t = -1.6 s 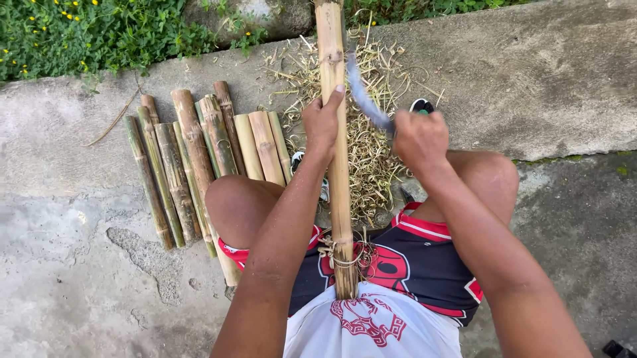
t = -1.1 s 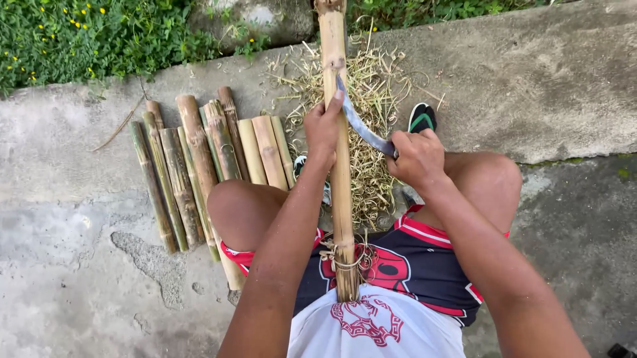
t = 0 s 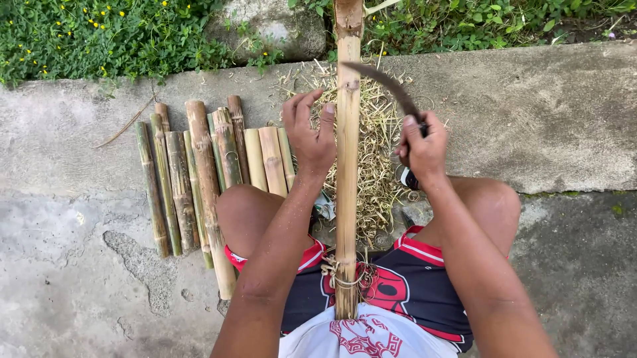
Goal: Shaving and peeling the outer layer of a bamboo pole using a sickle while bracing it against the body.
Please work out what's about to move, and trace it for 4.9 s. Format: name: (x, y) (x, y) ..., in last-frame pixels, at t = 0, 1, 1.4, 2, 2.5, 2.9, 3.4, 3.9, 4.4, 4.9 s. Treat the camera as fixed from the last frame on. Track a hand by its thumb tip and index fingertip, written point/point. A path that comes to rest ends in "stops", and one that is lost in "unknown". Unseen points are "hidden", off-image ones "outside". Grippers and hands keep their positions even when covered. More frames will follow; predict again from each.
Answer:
curved metal sickle: (396, 91) (348, 65) (345, 54) (353, 52) (353, 50) (352, 46) (352, 57) (353, 44) (353, 57) (357, 42)
left hand: (329, 105)/(319, 92) (321, 54)/(328, 66) (317, 44)/(327, 55) (325, 37)/(333, 54) (327, 35)/(335, 50) (324, 34)/(336, 46) (317, 41)/(327, 54) (316, 28)/(326, 39) (319, 50)/(328, 58) (318, 29)/(328, 40)
right hand: (407, 118)/(410, 124) (378, 59)/(378, 54) (377, 44)/(378, 45) (375, 51)/(378, 51) (378, 50)/(378, 48) (377, 50)/(378, 50) (381, 54)/(381, 49) (383, 50)/(383, 49) (388, 42)/(391, 41) (387, 43)/(389, 39)

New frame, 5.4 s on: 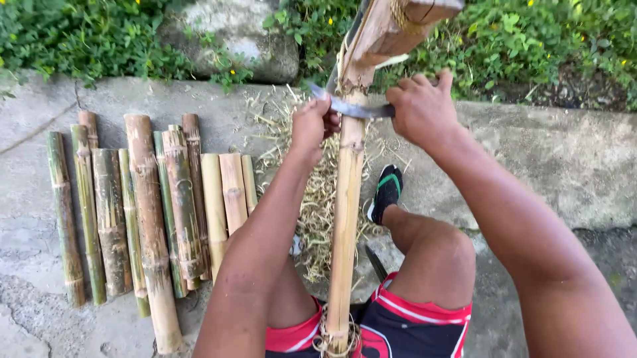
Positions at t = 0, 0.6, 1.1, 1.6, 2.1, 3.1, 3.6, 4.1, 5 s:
curved metal sickle: (360, 111) (359, 107) (358, 103) (363, 96) (358, 113) (364, 105) (359, 99) (357, 110) (358, 97)
long pale shaved bamboo pole: (345, 227) (345, 227) (345, 227) (345, 227) (347, 239) (349, 230) (350, 233) (350, 239) (346, 231)
left hand: (326, 98)/(335, 108) (324, 95)/(335, 101) (325, 92)/(333, 102) (325, 81)/(337, 98) (370, 165)/(359, 144) (328, 83)/(338, 98) (380, 205)/(347, 182) (369, 192)/(355, 186) (325, 89)/(334, 97)
right hand: (397, 101)/(398, 99) (398, 101)/(396, 98) (399, 90)/(398, 90) (394, 101)/(396, 96) (387, 126)/(389, 112) (386, 106)/(386, 105) (384, 113)/(387, 102) (387, 120)/(387, 110) (396, 98)/(395, 95)

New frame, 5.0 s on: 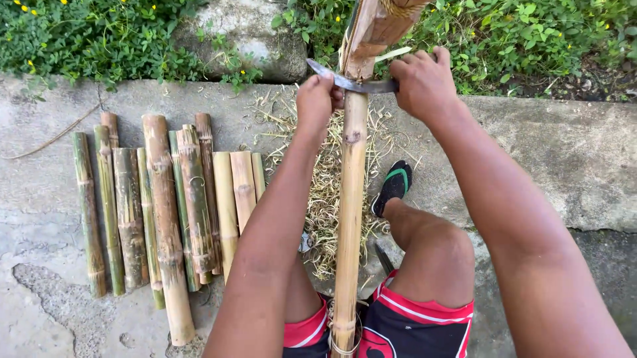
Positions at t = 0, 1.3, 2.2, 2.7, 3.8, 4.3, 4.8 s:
curved metal sickle: (362, 87) (361, 95) (364, 92) (362, 97) (364, 94) (360, 102) (368, 82)
long pale shaved bamboo pole: (349, 219) (349, 219) (349, 219) (349, 219) (353, 236) (350, 232) (353, 217)
left hand: (329, 79)/(338, 87) (330, 81)/(339, 89) (334, 73)/(342, 88) (334, 77)/(342, 92) (383, 179)/(341, 141) (371, 161)/(355, 149) (332, 62)/(338, 76)
right hand: (400, 86)/(399, 84) (395, 96)/(396, 90) (392, 91)/(393, 85) (390, 99)/(390, 92) (387, 109)/(391, 99) (394, 117)/(394, 104) (396, 86)/(396, 83)

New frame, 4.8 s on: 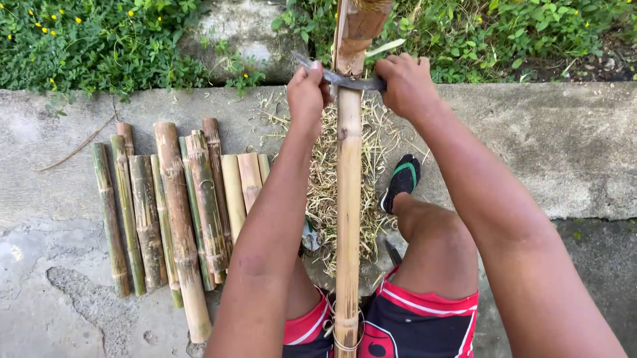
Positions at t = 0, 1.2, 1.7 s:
curved metal sickle: (354, 85) (352, 99) (353, 89)
right hand: (383, 86)/(383, 84) (377, 103)/(376, 96) (372, 90)/(372, 85)

